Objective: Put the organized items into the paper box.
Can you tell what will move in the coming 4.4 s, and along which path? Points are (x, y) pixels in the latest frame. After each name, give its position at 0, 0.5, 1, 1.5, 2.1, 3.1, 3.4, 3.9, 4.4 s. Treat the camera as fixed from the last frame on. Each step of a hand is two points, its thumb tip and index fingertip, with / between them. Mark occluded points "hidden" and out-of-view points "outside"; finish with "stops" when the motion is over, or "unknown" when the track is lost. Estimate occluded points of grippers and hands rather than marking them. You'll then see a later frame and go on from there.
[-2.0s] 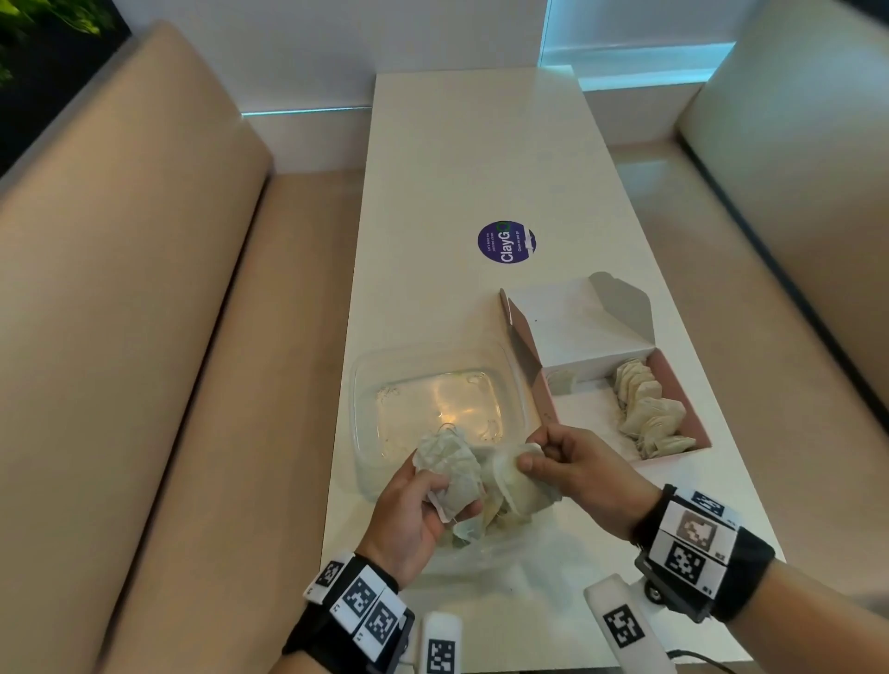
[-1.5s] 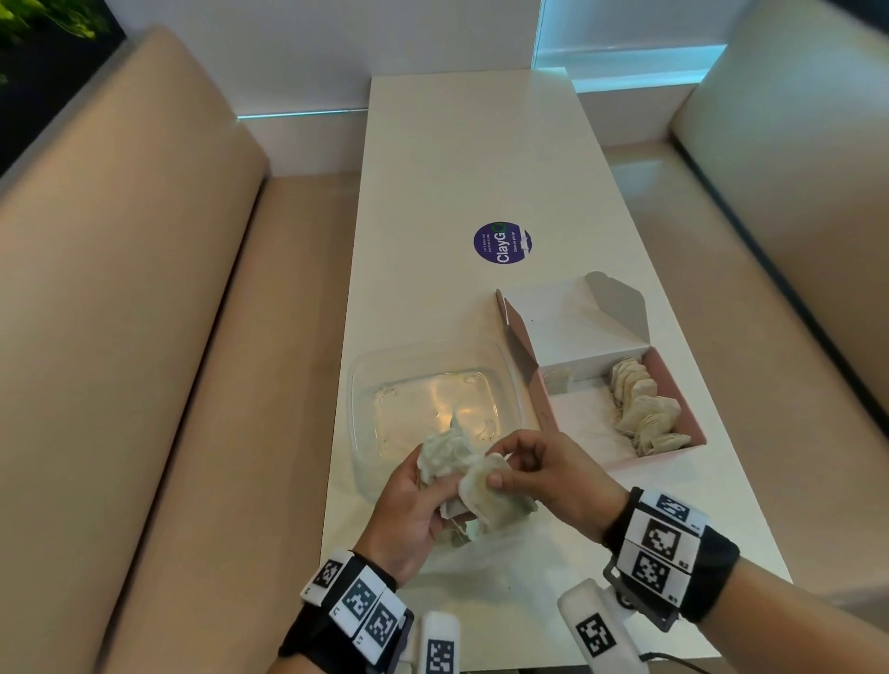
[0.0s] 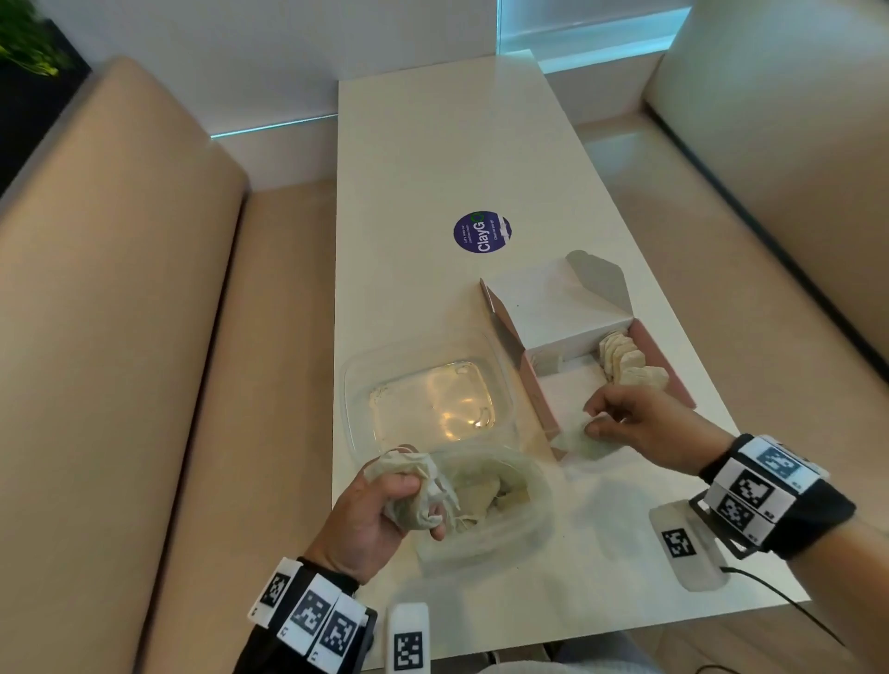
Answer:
stack of white tea bags: (583, 436) (487, 492) (477, 497) (543, 418) (491, 464) (518, 440) (482, 480) (480, 470) (477, 473)
left hand: (431, 494)/(425, 490) (447, 511)/(438, 508) (429, 498)/(425, 495) (382, 452)/(394, 452) (483, 452)/(481, 452) (427, 437)/(458, 426) (448, 438)/(464, 424) (470, 452)/(465, 448) (458, 445)/(453, 453)
right hand: (585, 434)/(585, 430) (500, 500)/(490, 492) (470, 475)/(463, 469) (542, 410)/(539, 402) (505, 442)/(505, 441) (509, 421)/(507, 420) (484, 482)/(478, 472) (486, 451)/(485, 434) (477, 464)/(482, 462)

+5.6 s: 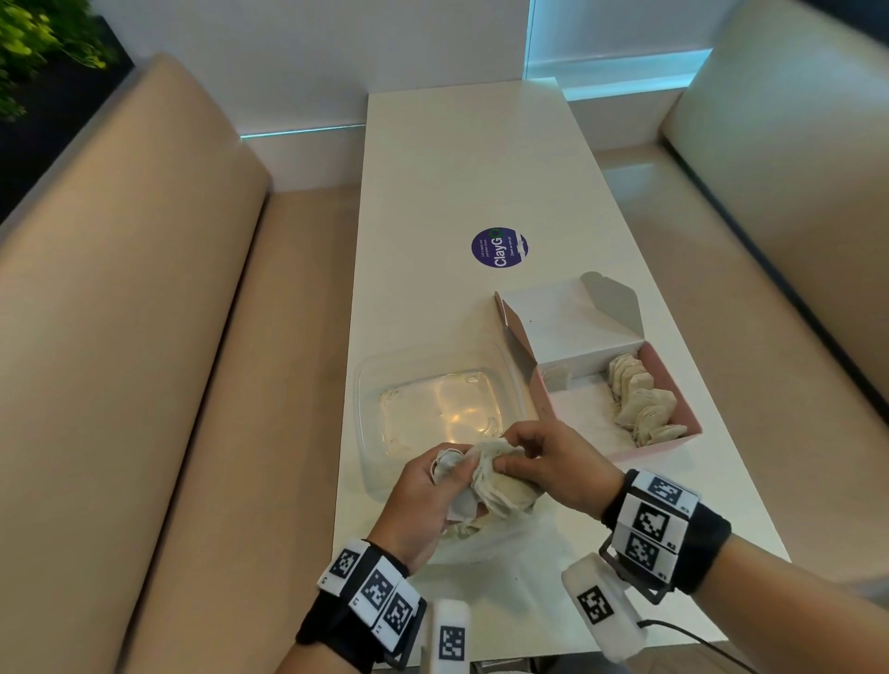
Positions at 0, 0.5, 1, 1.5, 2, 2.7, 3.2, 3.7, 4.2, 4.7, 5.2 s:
stack of white tea bags: (493, 479) (512, 475) (503, 494) (531, 483) (511, 492) (516, 488) (508, 490) (510, 460) (512, 468) (507, 457) (500, 444)
left hand: (477, 457)/(486, 455) (454, 460)/(460, 440) (489, 459)/(480, 456) (447, 461)/(454, 424) (486, 477)/(481, 425) (467, 455)/(484, 447) (489, 446)/(491, 453) (507, 457)/(489, 426) (511, 465)/(495, 434) (525, 494)/(510, 435) (502, 482)/(486, 433)
right hand: (494, 461)/(501, 463) (515, 457)/(521, 454) (495, 477)/(487, 457) (523, 464)/(525, 458) (497, 478)/(499, 472) (520, 476)/(503, 451) (507, 481)/(510, 471) (511, 442)/(515, 441) (509, 461)/(501, 429) (511, 446)/(508, 431) (538, 426)/(544, 417)

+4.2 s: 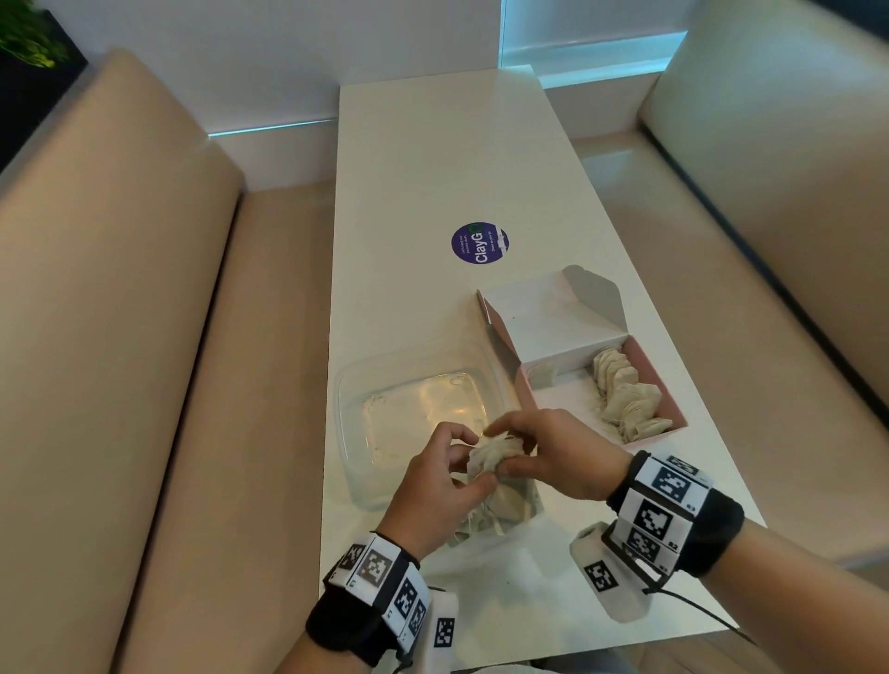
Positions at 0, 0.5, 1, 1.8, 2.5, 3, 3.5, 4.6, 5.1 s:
stack of white tea bags: (497, 475) (491, 464) (483, 451) (497, 467) (573, 396) (548, 398) (542, 385) stops
left hand: (496, 473)/(479, 443) (512, 503)/(495, 441) (487, 491)/(470, 441) (506, 504)/(493, 451) (421, 530)/(417, 523) (416, 532)/(423, 524) (420, 535)/(424, 523) (425, 530)/(434, 516) (442, 528)/(443, 508)
right hand: (494, 469)/(485, 436) (495, 454)/(492, 438) (523, 432)/(528, 423) (493, 465)/(484, 427) (565, 398)/(570, 392) (552, 402)/(547, 383) (548, 378)/(546, 367) (565, 389)/(571, 370) (561, 384)/(578, 364)

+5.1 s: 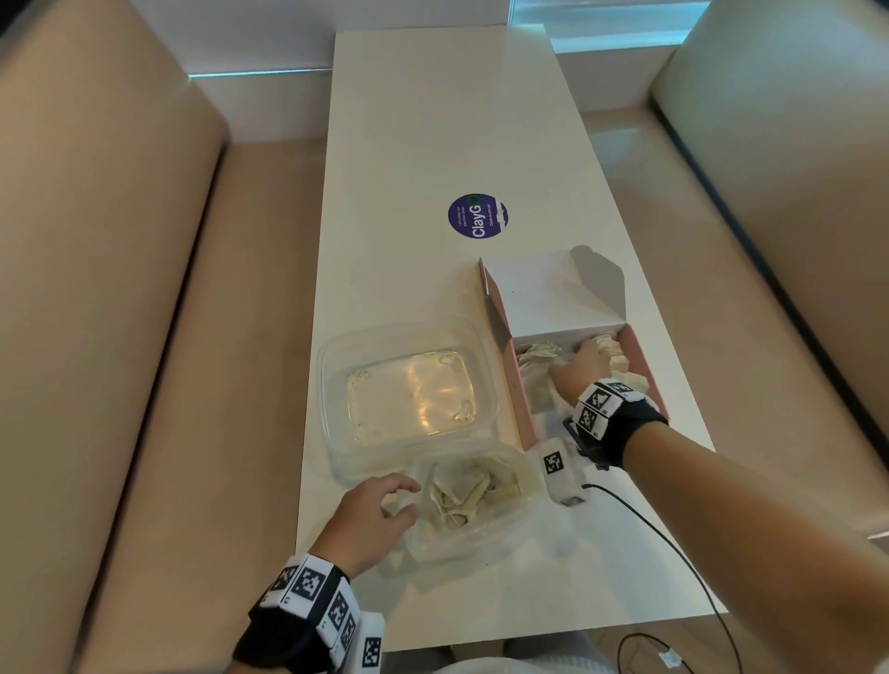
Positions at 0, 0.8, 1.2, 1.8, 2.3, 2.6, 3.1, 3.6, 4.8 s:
bunch of white tea bags with strings: (465, 495) (465, 495) (434, 525) (494, 430) (442, 475) (446, 451) (431, 476) (404, 467) (426, 502)
few white tea bags: hidden hidden hidden hidden hidden hidden (473, 423) (488, 463) (473, 444)
left hand: (423, 511)/(426, 491) (410, 533)/(408, 454) (414, 532)/(404, 449) (394, 454)/(397, 453) (446, 455)/(452, 407) (439, 422)/(454, 407) (442, 432)/(448, 416) (423, 430)/(421, 408) (461, 462)/(461, 451)
right hand: (554, 369)/(572, 349) (435, 532)/(431, 466) (456, 507)/(435, 489) (475, 437)/(470, 402) (422, 480)/(417, 457) (416, 468)/(421, 449) (471, 420)/(467, 421) (492, 469)/(481, 440) (477, 439)/(472, 423)

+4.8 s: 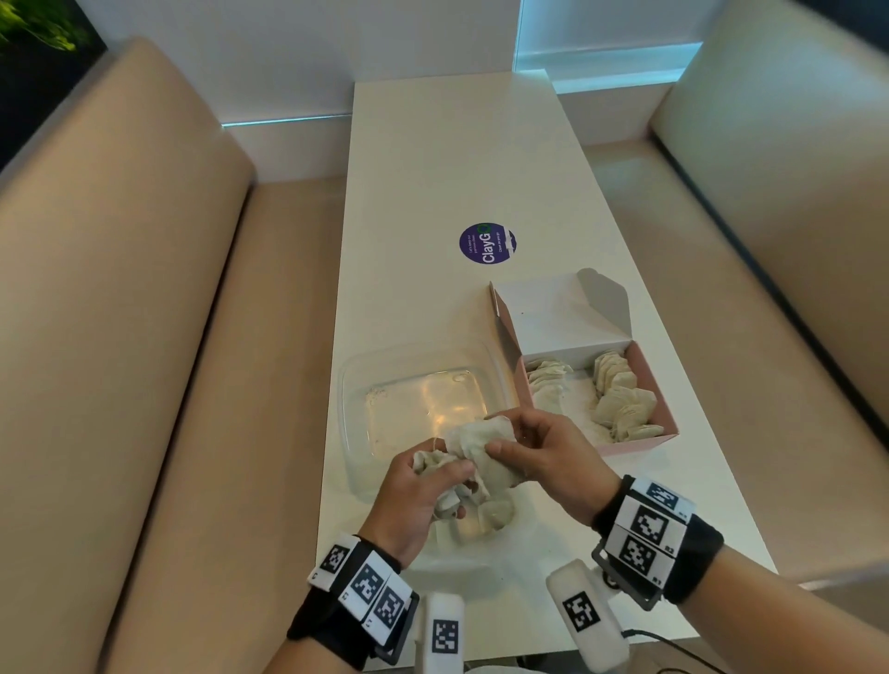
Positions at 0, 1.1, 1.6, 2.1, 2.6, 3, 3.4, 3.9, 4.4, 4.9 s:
bunch of white tea bags with strings: (444, 479) (438, 485) (457, 483) (464, 483) (431, 497) (432, 501) (435, 502) (452, 498) (432, 478) (457, 472)
few white tea bags: (486, 449) (512, 472) (495, 459) (509, 477) (573, 398) (549, 408) stops
left hand: (475, 467)/(475, 457) (428, 436)/(457, 450) (502, 473)/(495, 470) (497, 481)/(491, 481) (463, 491)/(462, 492) (458, 486)/(458, 499) (446, 468)/(454, 481) (428, 428)/(485, 460) (434, 445)/(439, 455) (421, 423)/(448, 432)
right hand: (490, 446)/(485, 433) (511, 459)/(508, 458) (492, 449)/(500, 456) (500, 462)/(499, 454) (571, 396)/(574, 392) (554, 400)/(558, 397) (549, 388)/(555, 380) (454, 488)/(460, 477) (501, 426)/(498, 418) (453, 474)/(457, 461)

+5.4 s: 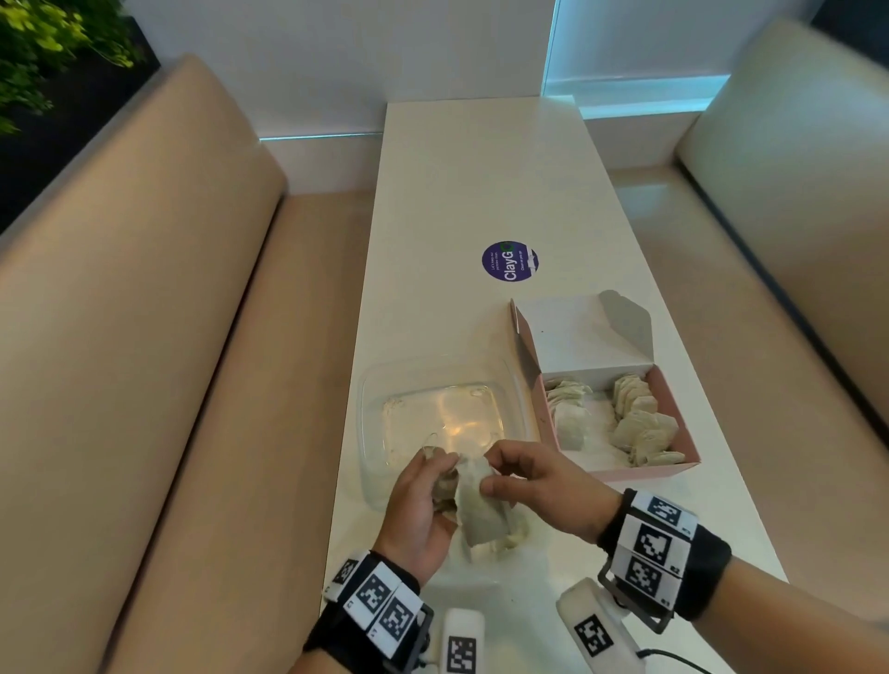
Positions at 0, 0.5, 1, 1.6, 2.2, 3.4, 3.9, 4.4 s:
bunch of white tea bags with strings: (474, 500) (493, 504) (461, 485) (491, 484) (493, 499) (476, 479) (496, 490) (503, 489)
left hand: (458, 452)/(460, 465) (479, 466)/(485, 468) (472, 475)/(477, 486) (493, 472)/(506, 466) (482, 470)/(508, 491) (447, 464)/(453, 451) (479, 486)/(475, 475) (468, 474)/(486, 493)
right hand: (476, 486)/(488, 488) (504, 476)/(504, 480) (533, 445)/(529, 447) (507, 467)/(499, 454) (504, 471)/(508, 473) (506, 464)/(513, 464) (514, 479)/(503, 462) (513, 470)/(513, 476)

